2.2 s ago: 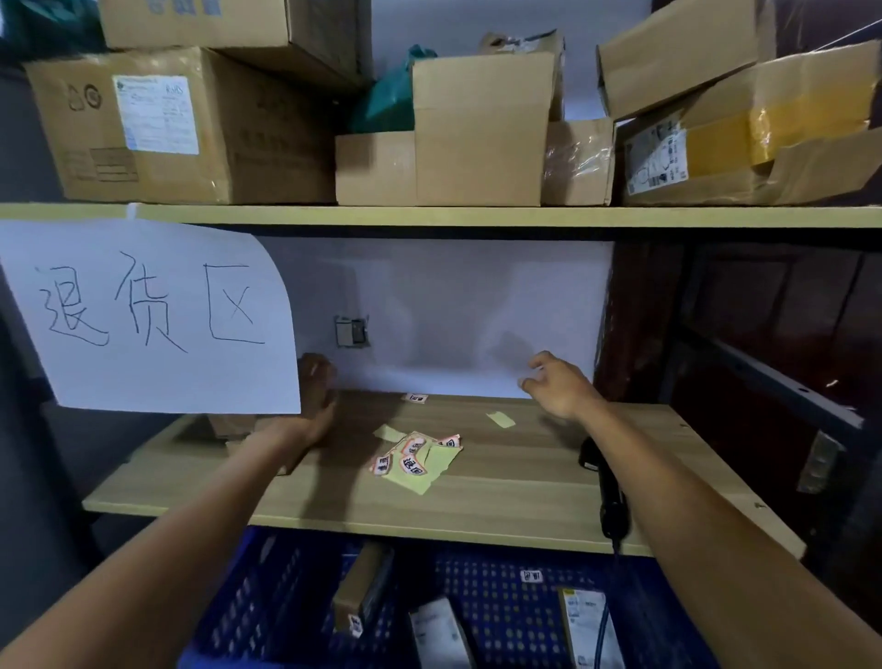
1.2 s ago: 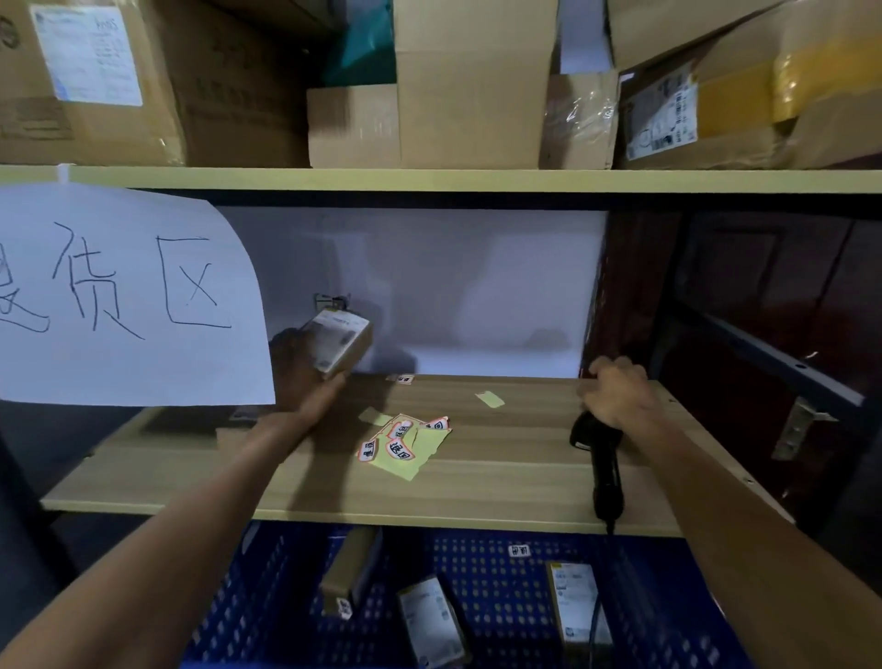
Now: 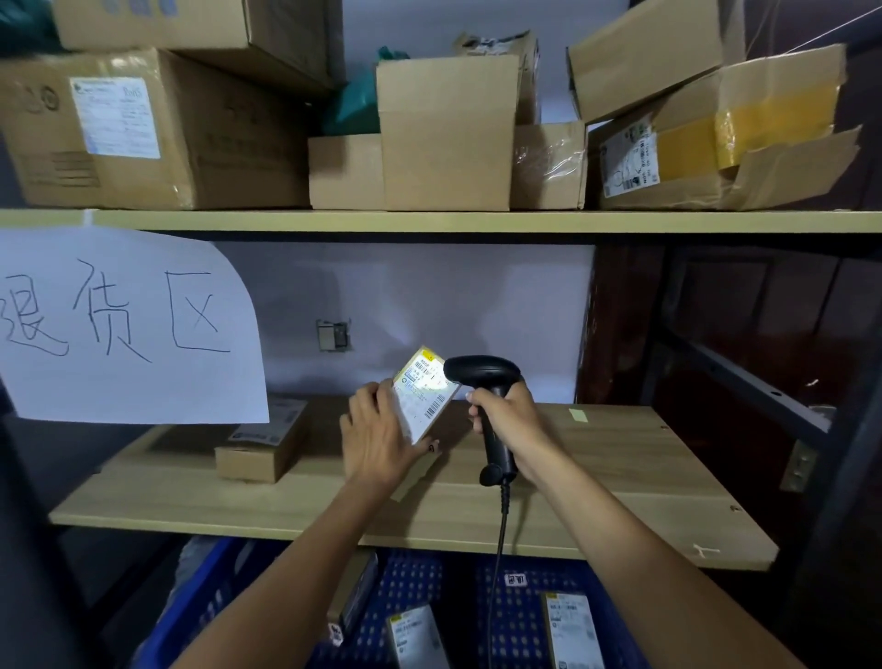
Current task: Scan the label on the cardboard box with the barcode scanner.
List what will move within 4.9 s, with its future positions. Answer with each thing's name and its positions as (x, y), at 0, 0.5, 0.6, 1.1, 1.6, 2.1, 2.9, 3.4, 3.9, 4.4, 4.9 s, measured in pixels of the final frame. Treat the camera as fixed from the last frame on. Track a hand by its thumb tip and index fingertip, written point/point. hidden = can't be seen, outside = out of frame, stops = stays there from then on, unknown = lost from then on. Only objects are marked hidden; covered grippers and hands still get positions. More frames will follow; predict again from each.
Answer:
small cardboard box with white label: (419, 393) (386, 387) (383, 386) (378, 383) (364, 388) (354, 396) (348, 396) (351, 397) (352, 398) (358, 395) (365, 401)
black barcode scanner: (492, 410) (476, 410) (472, 410) (463, 406) (452, 408) (466, 412) (460, 415) (451, 415) (443, 416) (448, 418) (441, 424)
left hand: (438, 447)/(389, 387) (397, 442)/(350, 392) (395, 441)/(348, 391) (383, 449)/(342, 389) (372, 451)/(334, 397) (362, 460)/(322, 407) (366, 450)/(314, 406) (363, 459)/(320, 414) (366, 452)/(318, 410) (363, 442)/(328, 394) (368, 444)/(342, 389)
right hand: (471, 397)/(473, 392) (454, 397)/(456, 395) (451, 396)/(452, 397) (445, 390)/(445, 393) (433, 390)/(433, 392) (443, 394)/(445, 393) (439, 398)/(443, 397) (430, 397)/(430, 394) (425, 400)/(427, 402) (429, 412)/(439, 388) (426, 425)/(429, 391)

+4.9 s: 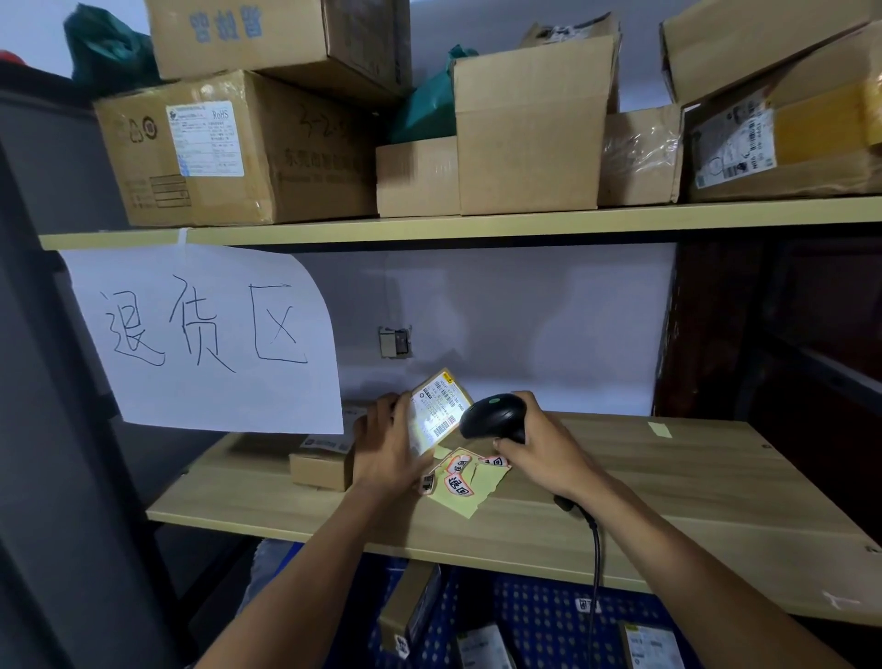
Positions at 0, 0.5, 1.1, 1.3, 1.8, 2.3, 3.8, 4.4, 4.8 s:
small cardboard box with white label: (431, 411) (431, 412) (432, 413) (434, 413) (438, 411) (445, 402) (437, 400) (448, 406) (454, 407)
black barcode scanner: (518, 440) (523, 429) (511, 453) (508, 455) (513, 455) (533, 426) (605, 432) (651, 477) (649, 481)
left hand: (436, 456)/(409, 399) (448, 451)/(413, 395) (400, 437)/(418, 381) (415, 445)/(421, 384) (421, 445)/(423, 381) (458, 454)/(422, 389) (448, 423)/(436, 408) (456, 432)/(444, 420) (459, 431)/(451, 420)
right hand: (500, 440)/(501, 403) (508, 429)/(506, 389) (519, 456)/(487, 399) (517, 457)/(484, 398) (518, 457)/(491, 395) (529, 437)/(516, 371) (570, 423)/(583, 401) (608, 453)/(649, 451) (604, 459)/(649, 453)

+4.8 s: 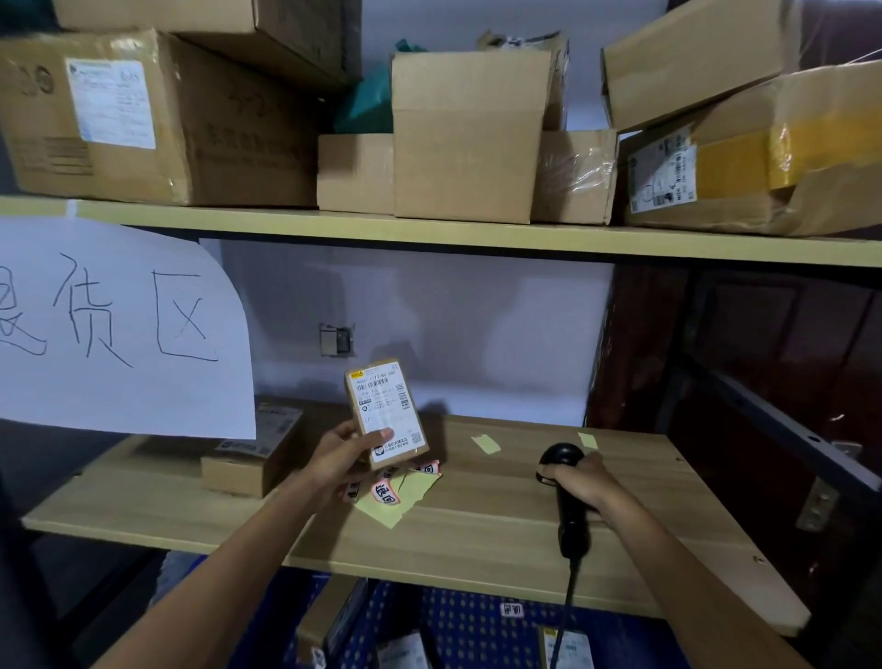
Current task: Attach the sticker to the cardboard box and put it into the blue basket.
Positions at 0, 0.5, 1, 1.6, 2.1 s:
small cardboard box with white label: (386, 412) (368, 407) (345, 418) (368, 411) (415, 421)
red and white sticker: (384, 492) (384, 492) (381, 491) (387, 432) (424, 414)
left hand: (390, 438)/(382, 425) (373, 430)/(371, 428) (353, 437)/(353, 438) (372, 406)/(379, 422) (395, 380)/(410, 422)
right hand: (531, 469)/(575, 463) (498, 436)/(499, 416) (380, 494)/(368, 491) (392, 436)/(398, 428) (427, 413)/(427, 398)

